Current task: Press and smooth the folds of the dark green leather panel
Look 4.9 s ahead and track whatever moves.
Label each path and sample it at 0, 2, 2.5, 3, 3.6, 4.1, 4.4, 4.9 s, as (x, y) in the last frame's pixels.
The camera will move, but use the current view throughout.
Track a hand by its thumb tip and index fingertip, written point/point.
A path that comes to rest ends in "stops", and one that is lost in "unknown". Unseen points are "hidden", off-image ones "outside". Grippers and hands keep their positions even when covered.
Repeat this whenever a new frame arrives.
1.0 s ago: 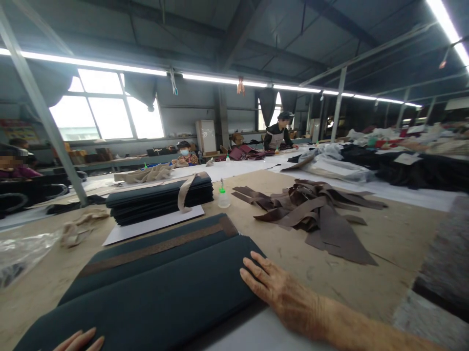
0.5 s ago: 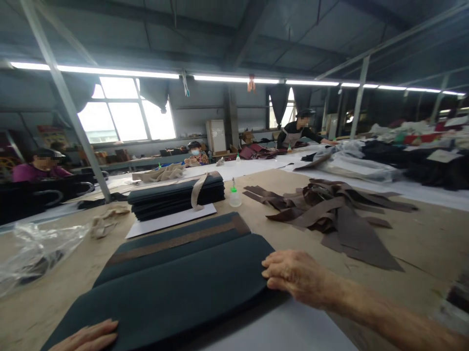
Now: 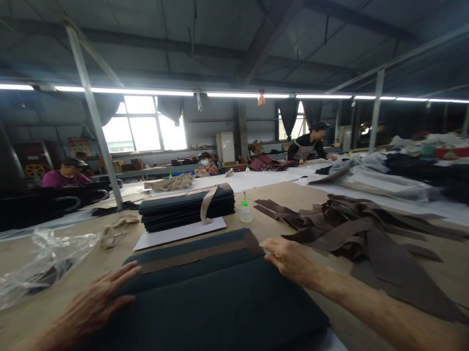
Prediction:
stack of plain dark green leather panels: (205, 307) (205, 307) (205, 307) (205, 307) (203, 319) (193, 324) (189, 329) (185, 323)
dark green panel stack with brown strip: (194, 256) hidden hidden (198, 248) (189, 255) stops

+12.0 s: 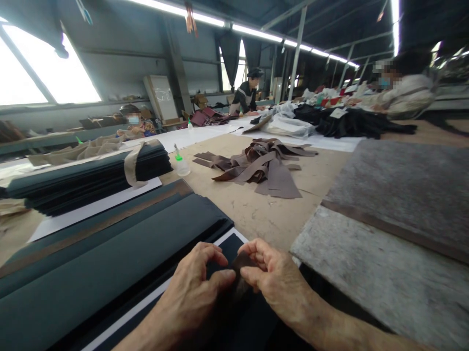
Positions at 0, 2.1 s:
single dark green leather panel: (220, 307) (248, 285)
small brown leather patch: (242, 266) (256, 261)
left hand: (227, 271)/(225, 267) (241, 256)/(239, 267)
right hand: (246, 272)/(239, 259) (279, 280)/(260, 269)

